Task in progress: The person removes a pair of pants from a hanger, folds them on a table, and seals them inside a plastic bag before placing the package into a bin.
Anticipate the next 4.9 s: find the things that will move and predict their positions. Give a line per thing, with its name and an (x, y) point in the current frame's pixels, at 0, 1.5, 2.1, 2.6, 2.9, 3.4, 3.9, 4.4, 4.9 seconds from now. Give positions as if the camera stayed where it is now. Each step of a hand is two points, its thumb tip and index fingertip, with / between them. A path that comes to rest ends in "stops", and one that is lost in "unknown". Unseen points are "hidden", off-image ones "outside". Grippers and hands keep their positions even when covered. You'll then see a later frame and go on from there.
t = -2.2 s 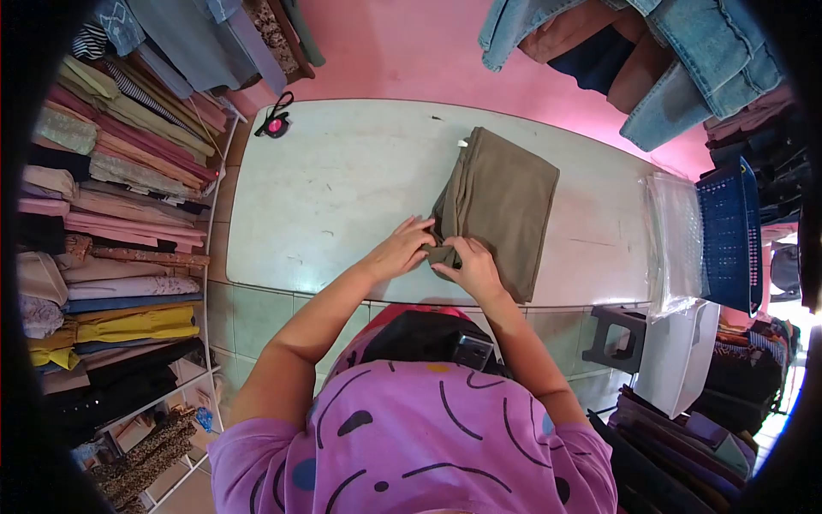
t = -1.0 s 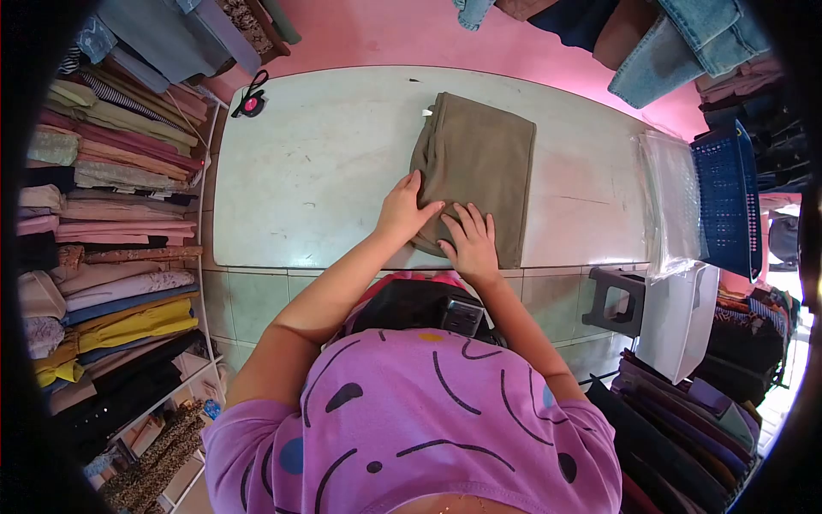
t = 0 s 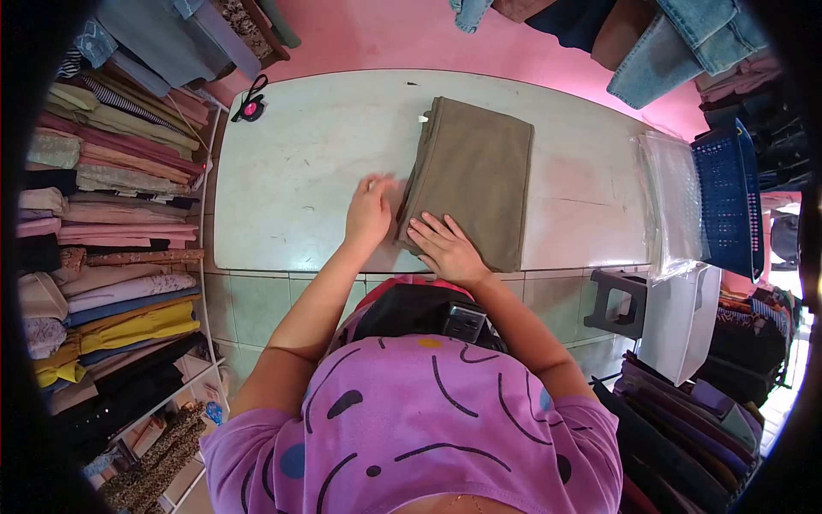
olive folded pants: (470, 180) (527, 167) (578, 175) stops
pack of clear plastic bags: (672, 203) (672, 203) (672, 203) (675, 203) (674, 205) (675, 204) (678, 208) (691, 210) (689, 206)
left hand: (391, 202)/(399, 180) (491, 223)/(509, 194) (541, 226)/(552, 196) (468, 215)/(457, 193) (466, 216)/(457, 196) (465, 214)/(458, 195) (466, 192)/(458, 177) (675, 195)/(668, 198) (662, 212)/(651, 207)
right hand: (422, 257)/(412, 232) (577, 232)/(568, 213) (659, 215)/(660, 209) (662, 210)/(662, 209) (671, 207)/(670, 207) (667, 210)/(667, 206) (683, 207)/(680, 211) (680, 205)/(678, 210) (673, 217)/(674, 210)

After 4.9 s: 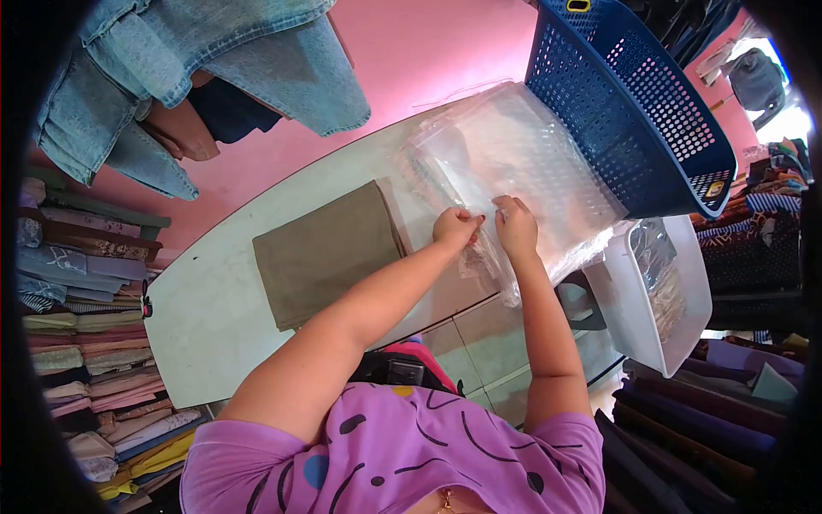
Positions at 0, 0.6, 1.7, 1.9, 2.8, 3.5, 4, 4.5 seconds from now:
olive folded pants: (327, 252) (327, 252) (327, 252) (327, 252) (327, 252) (327, 252) (335, 257) (312, 293)
clear plastic bag: (495, 190) (481, 208) (321, 249) (276, 279) (235, 315) (224, 327) (205, 335) (190, 340)
pack of clear plastic bags: (521, 180) (533, 182) (488, 203) (461, 211) (491, 195) (489, 205) stops
left hand: (482, 216)/(468, 217) (437, 214)/(433, 212) (251, 261)/(255, 256) (213, 294)/(217, 290) (238, 344)/(230, 332) (229, 351)/(214, 335) (213, 363)/(199, 346) (225, 365)/(213, 347)
right hand: (501, 214)/(497, 202) (530, 212)/(517, 194) (524, 211)/(528, 203) (506, 219)/(513, 197) (555, 244)/(538, 223) (366, 287)/(366, 264) (271, 277)/(280, 251) (261, 318)/(265, 297)

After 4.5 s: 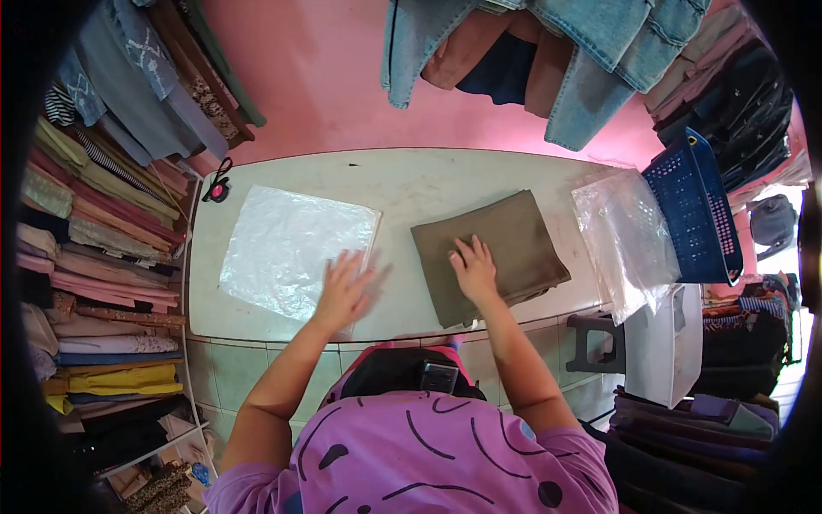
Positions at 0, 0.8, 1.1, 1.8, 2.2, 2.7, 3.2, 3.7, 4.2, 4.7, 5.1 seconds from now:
olive folded pants: (491, 256) (476, 259) (473, 257) (464, 249) (485, 265) (491, 272) (479, 279) (428, 281) (413, 272) (404, 265) (379, 241)
clear plastic bag: (299, 252) (307, 257) (307, 257) (307, 257) (330, 236) (329, 233) (326, 229) (329, 226) (349, 221) (377, 228) (368, 224)
left hand: (367, 297)/(374, 268) (467, 312)/(487, 297) (472, 304)/(491, 290) (469, 290)/(473, 274) (366, 300)/(369, 274) (366, 298)/(369, 286) (351, 281)/(367, 264) (353, 273)/(373, 255) (378, 271)/(402, 249) (364, 312)/(333, 281) (374, 295)/(379, 285)
right hand: (450, 258)/(459, 239) (533, 245)/(543, 220) (526, 247)/(527, 222) (489, 290)/(494, 265) (514, 302)/(511, 280) (509, 308)/(505, 281) (515, 318)/(504, 295) (468, 308)/(454, 290) (437, 313)/(427, 289) (429, 304)/(430, 282) (384, 277)/(395, 255)

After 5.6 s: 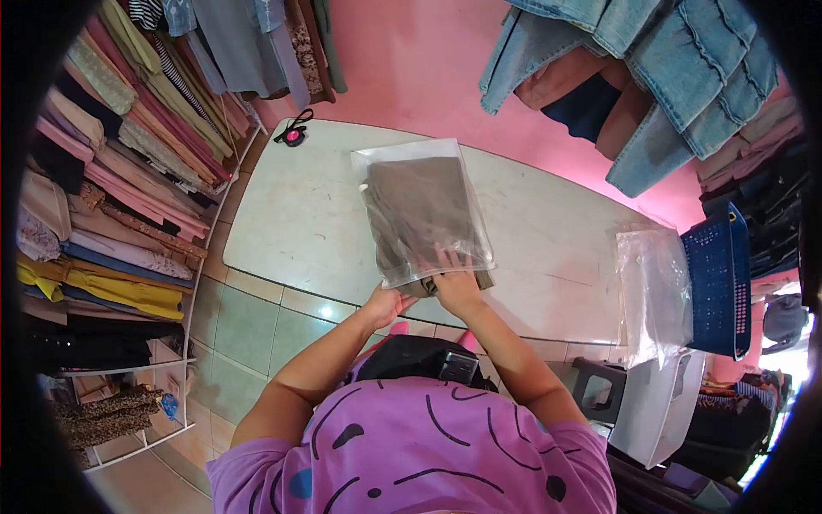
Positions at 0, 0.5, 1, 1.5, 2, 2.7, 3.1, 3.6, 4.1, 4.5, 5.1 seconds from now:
olive folded pants: (423, 221) (418, 201) (421, 207) (437, 207) (439, 207) (437, 204) (437, 207) (441, 209) (436, 205) stops
clear plastic bag: (423, 213) (417, 204) (419, 210) (438, 207) (439, 206) (436, 206) stops
left hand: (406, 282)/(413, 274) (404, 285)/(409, 274) (439, 305)/(446, 296) (433, 297)/(449, 281) (391, 259)/(390, 225) (395, 258)/(384, 225) (398, 277)/(403, 245) (395, 276)/(406, 253) (369, 263)/(378, 255) (437, 296)/(444, 289) (418, 283)/(417, 283)
right hand: (435, 282)/(422, 257) (418, 269)/(397, 253) (487, 244)/(487, 249) (496, 281)/(496, 285) (429, 279)/(433, 250) (396, 269)/(389, 242) (429, 279)/(434, 247) (448, 286)/(453, 257) (479, 285)/(481, 284) (454, 297)/(457, 295) (452, 299)/(456, 296)

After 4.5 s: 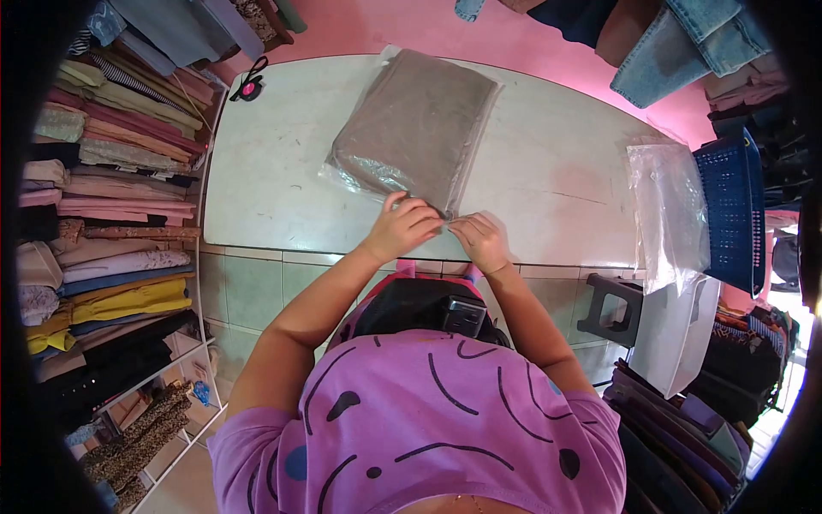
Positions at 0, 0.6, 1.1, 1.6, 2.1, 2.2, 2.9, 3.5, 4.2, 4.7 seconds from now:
olive folded pants: (415, 132) (415, 134) (415, 136) (415, 139) (410, 156) (408, 157) (407, 185) stops
clear plastic bag: (414, 135) (414, 137) (414, 139) (414, 142) (408, 159) (407, 160) (406, 185) stops
left hand: (433, 232)/(439, 223) (410, 219)/(408, 219) (368, 205)/(366, 207) (323, 194)/(319, 196) (347, 215)/(329, 193) (346, 211)/(326, 185) (322, 201)/(314, 169) unknown
right hand: (452, 229)/(456, 227) (451, 232)/(454, 229) (455, 231)/(458, 232) (456, 236)/(464, 238) (456, 173)/(459, 164) (453, 178)/(456, 173) (489, 236)/(491, 229) (433, 167)/(449, 134) (432, 166)/(447, 138) (433, 165)/(447, 140)

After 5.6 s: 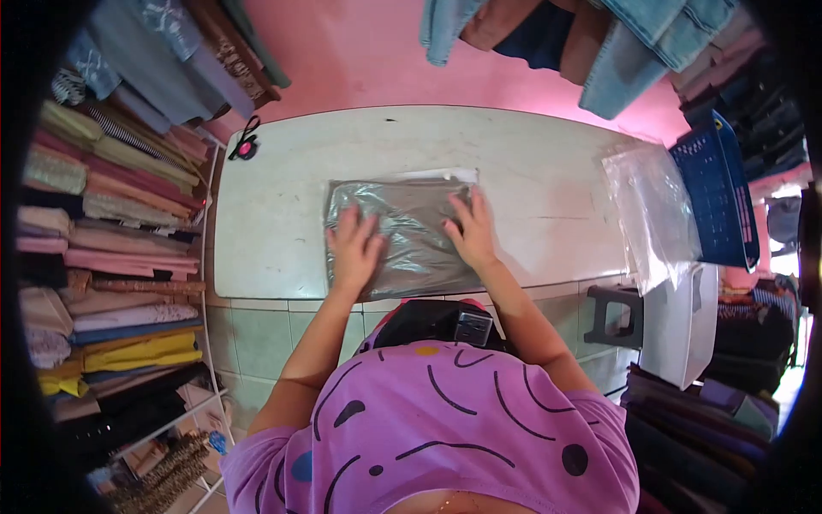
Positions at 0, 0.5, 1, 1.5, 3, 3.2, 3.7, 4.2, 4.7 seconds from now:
olive folded pants: (405, 236) (441, 258) (592, 354) (647, 361) (686, 343) (682, 342) (687, 344) (691, 350) (691, 350)
clear plastic bag: (405, 234) (443, 256) (595, 354) (650, 360) (688, 342) (683, 341) (689, 344) (693, 350) (693, 350)
left hand: (381, 240)/(372, 215) (363, 258)/(361, 243) (576, 338)/(580, 320) (644, 347)/(645, 333) (672, 366)/(669, 369) (669, 368)/(666, 370) (677, 346)/(674, 343) (687, 336)/(688, 337) (663, 335)/(663, 338)
right hand: (440, 232)/(446, 201) (495, 270)/(501, 267) (594, 385)/(596, 379) (652, 385)/(653, 386) (688, 338)/(696, 333) unknown

